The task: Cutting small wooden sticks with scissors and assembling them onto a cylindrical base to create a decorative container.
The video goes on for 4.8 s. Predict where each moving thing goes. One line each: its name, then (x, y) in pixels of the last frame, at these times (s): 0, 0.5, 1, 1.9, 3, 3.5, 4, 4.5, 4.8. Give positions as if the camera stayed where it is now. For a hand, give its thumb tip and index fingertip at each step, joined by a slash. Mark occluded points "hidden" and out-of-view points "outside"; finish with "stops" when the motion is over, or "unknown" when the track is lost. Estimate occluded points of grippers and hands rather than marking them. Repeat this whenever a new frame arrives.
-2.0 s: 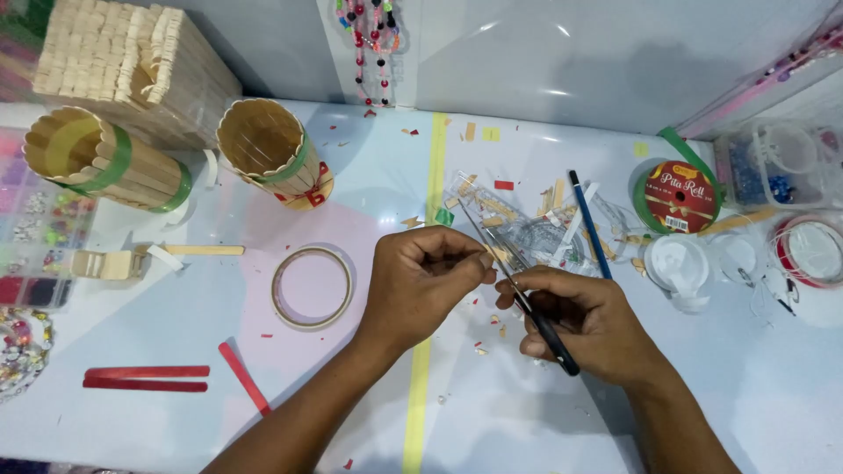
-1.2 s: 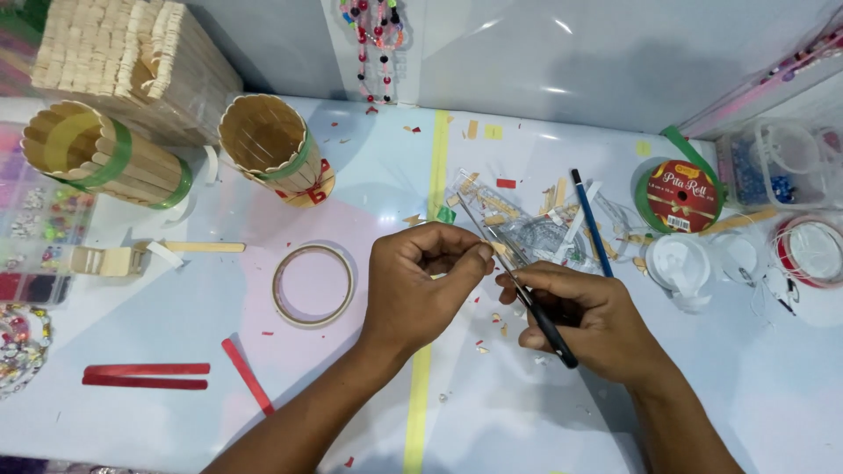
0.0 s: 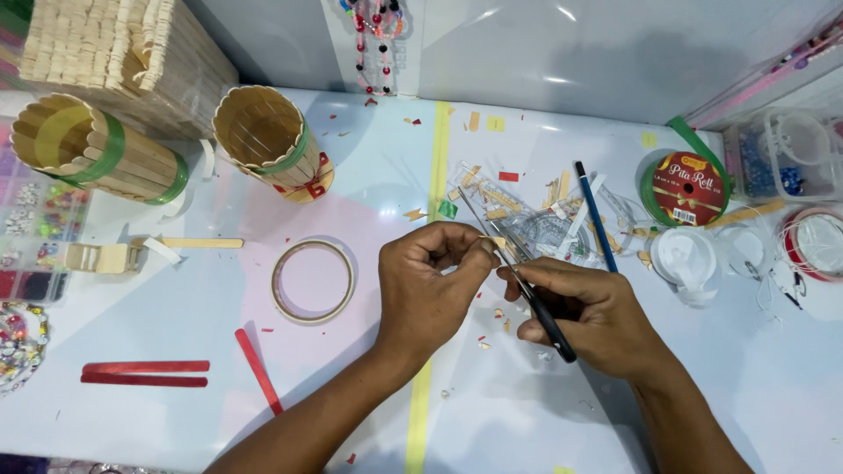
black-handled scissors: (523, 286) (526, 286) (525, 287) (556, 285) (628, 257) (615, 256) (626, 259) (616, 262) (613, 262)
small notched wooden piece: (498, 242) (501, 244) (500, 244) (504, 239) (530, 249) (557, 282) (545, 269) (538, 266) (539, 266)
left hand: (480, 246)/(485, 250) (488, 250)/(493, 251) (487, 250)/(491, 252) (494, 242)/(495, 238) (521, 252)/(524, 242) (546, 279)/(566, 274) (533, 276)/(534, 260) (530, 267)/(531, 265) (533, 267)/(534, 264)
right hand: (516, 329)/(508, 269) (516, 332)/(510, 271) (513, 329)/(507, 270) (564, 339)/(537, 287) (571, 265)/(603, 257) (566, 281)/(590, 267) (562, 266)/(597, 264) (548, 269)/(586, 270) (548, 270)/(585, 271)

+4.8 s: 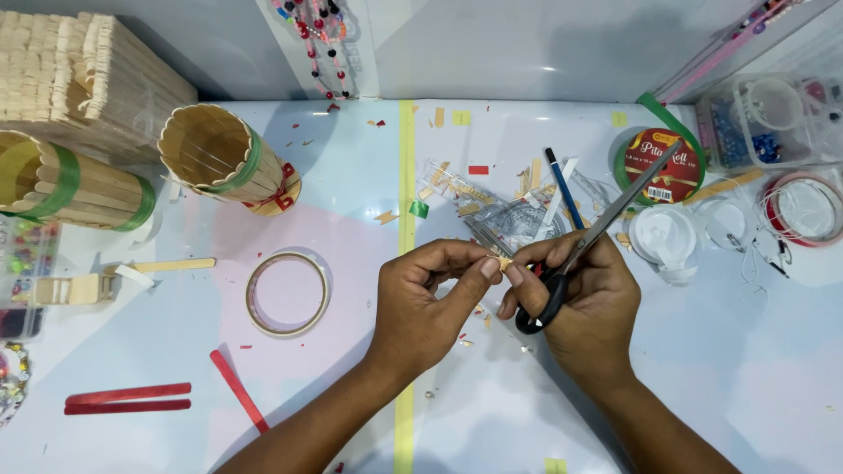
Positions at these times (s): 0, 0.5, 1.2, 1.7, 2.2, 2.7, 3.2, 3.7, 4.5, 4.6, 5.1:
black-handled scissors: (576, 252) (568, 238) (501, 288) (499, 286) (499, 287) (497, 285) (494, 284) (500, 284) (498, 283) (503, 292) (566, 249)
small notched wooden piece: (502, 262) (491, 255) (469, 246) (473, 251) (473, 250) (471, 249) (468, 248) (475, 250) (472, 246) (463, 240) (497, 268)
left hand: (494, 263)/(497, 260) (479, 254)/(482, 254) (458, 244)/(461, 247) (458, 250)/(465, 252) (457, 251)/(464, 252) (456, 248)/(463, 249) (455, 247)/(461, 250) (461, 252)/(467, 253) (454, 249)/(460, 251) (447, 242)/(454, 243) (484, 265)/(485, 273)
right hand: (512, 265)/(550, 263) (508, 276)/(536, 256) (485, 341)/(473, 292) (486, 344)/(473, 293) (483, 342)/(471, 291) (479, 333)/(469, 289) (476, 332)/(466, 287) (480, 331)/(472, 284) (475, 341)/(469, 294) (488, 352)/(478, 305) (518, 277)/(532, 267)

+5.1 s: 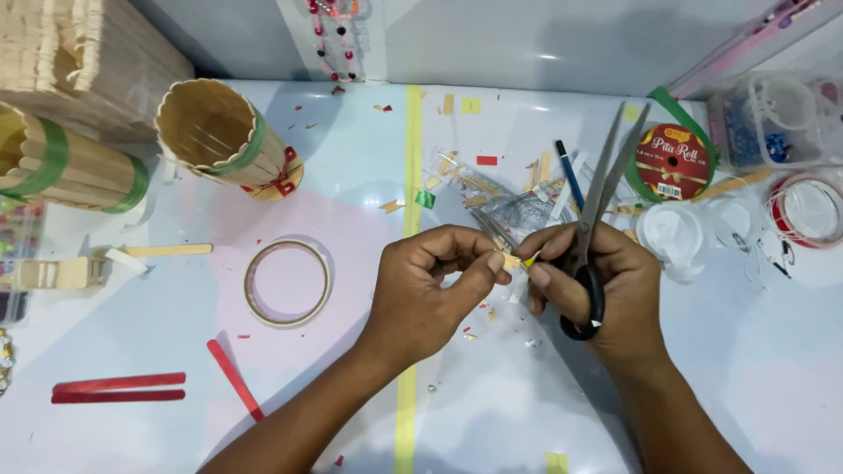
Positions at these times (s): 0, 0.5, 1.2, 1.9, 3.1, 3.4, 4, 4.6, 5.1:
black-handled scissors: (582, 245) (584, 249) (578, 250) (579, 261) (563, 253) (549, 271) (506, 267) (499, 284) (497, 286)
small notched wooden piece: (511, 262) (522, 274) (515, 261) (519, 255) (510, 253) (503, 253) (468, 218) (493, 244) (509, 260)
left hand: (499, 259)/(499, 267) (509, 269)/(512, 273) (503, 262)/(501, 274) (510, 261)/(507, 265) (496, 257)/(497, 262) (493, 249)/(490, 250) (455, 219)/(461, 217) (482, 243)/(488, 249) (495, 253)/(507, 254)
right hand: (531, 272)/(546, 262) (530, 279)/(553, 264) (519, 266)/(543, 258) (522, 267)/(549, 259) (514, 264)/(533, 251) (504, 266)/(523, 263) (500, 307)/(514, 266) (522, 309)/(518, 289) (520, 261)/(518, 257)

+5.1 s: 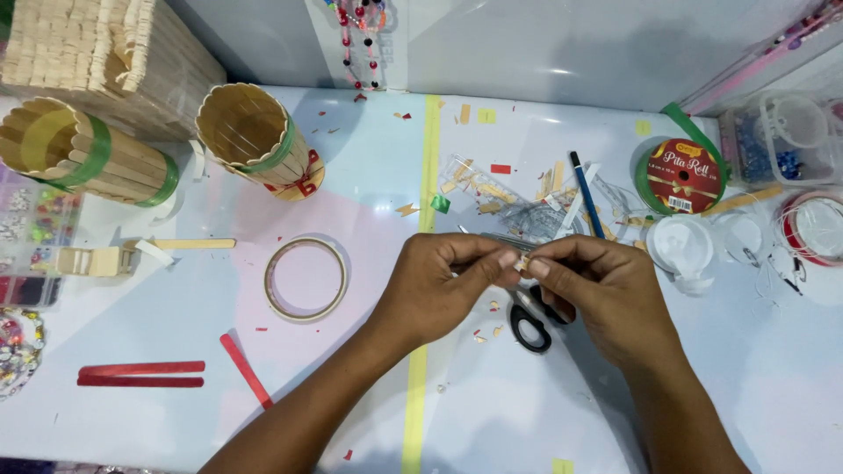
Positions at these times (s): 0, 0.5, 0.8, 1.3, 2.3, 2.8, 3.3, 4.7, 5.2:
small notched wooden piece: (522, 263) (534, 255) (535, 252) (529, 257) (522, 252) (561, 239) (535, 250) (508, 280) (509, 280)
small notched wooden piece: (407, 209) (407, 209) (407, 209) (407, 209) (407, 209) hidden hidden (499, 279) (499, 281)
red craft stick: (248, 373) (230, 382) (237, 379) (237, 379) (237, 379) (221, 383) (231, 381) stops
left hand: (509, 256)/(520, 258) (435, 210)/(440, 210) (451, 230)/(458, 219) (503, 250)/(528, 246) (506, 242)/(510, 228) (405, 217)/(401, 208) (406, 225)/(411, 215) (487, 283)/(505, 256) (486, 286)/(504, 257)
right hand: (533, 265)/(531, 262) (545, 253)/(537, 250) (546, 251)/(541, 251) (540, 249)/(531, 261) (534, 257)/(528, 250) (570, 242)/(570, 238) (547, 253)/(547, 241) (518, 277)/(510, 252) (520, 278)/(511, 252)

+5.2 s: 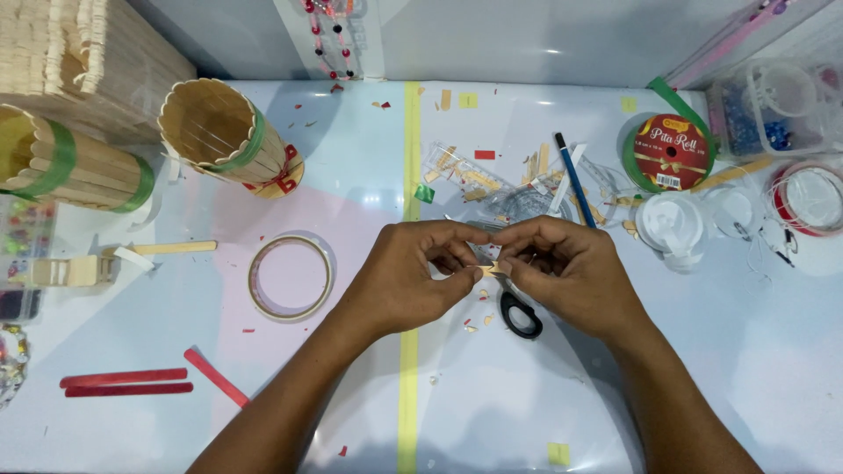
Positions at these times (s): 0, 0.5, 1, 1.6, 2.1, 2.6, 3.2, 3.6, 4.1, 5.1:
small notched wooden piece: (494, 269) (492, 269) (489, 267) (489, 264) (397, 219) (393, 219) (400, 221) (382, 220) stops
small notched wooden piece: (483, 270) (483, 270) (482, 270) (482, 265) (391, 222) (385, 225) hidden hidden hidden (367, 223)
left hand: (469, 277)/(488, 245) (471, 277)/(489, 235) (472, 277)/(490, 235) (465, 272)/(483, 216) (378, 228)/(383, 188) (371, 224)/(383, 213) (370, 239)/(385, 228) (365, 256)/(375, 239) (367, 254)/(370, 236) (335, 244)/(352, 226)
right hand: (505, 266)/(495, 240) (502, 266)/(493, 240) (498, 268)/(490, 240) (517, 231)/(500, 233) (505, 249)/(496, 236) (500, 254)/(491, 242) (419, 224)/(407, 214) (394, 217)/(381, 215) (390, 219)/(383, 216) (402, 203)/(395, 196)

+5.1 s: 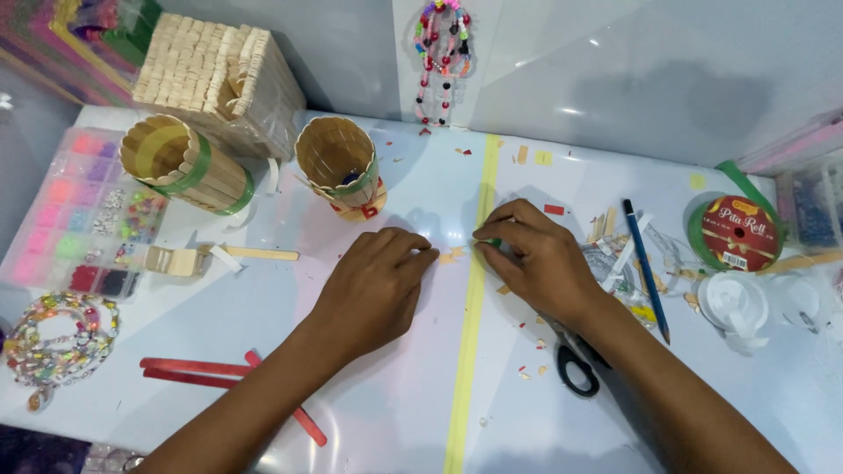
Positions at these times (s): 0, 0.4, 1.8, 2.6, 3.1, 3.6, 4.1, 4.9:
black-handled scissors: (561, 334) (561, 334) (588, 370) (622, 384) (626, 385) (632, 388) (655, 371) (644, 316)
left hand: (413, 272)/(431, 258) (421, 274)/(442, 258) (570, 340)/(579, 325) (575, 372)/(576, 352) (566, 351)/(561, 352) (558, 341)/(555, 354) (544, 313)/(539, 317) (512, 303)/(517, 295)
right hand: (482, 244)/(477, 237) (489, 244)/(481, 238) (577, 367)/(562, 347) (625, 395)/(594, 382) (639, 395)/(597, 381) (636, 390)/(604, 382) (657, 383)/(634, 358) (634, 330)/(637, 316)

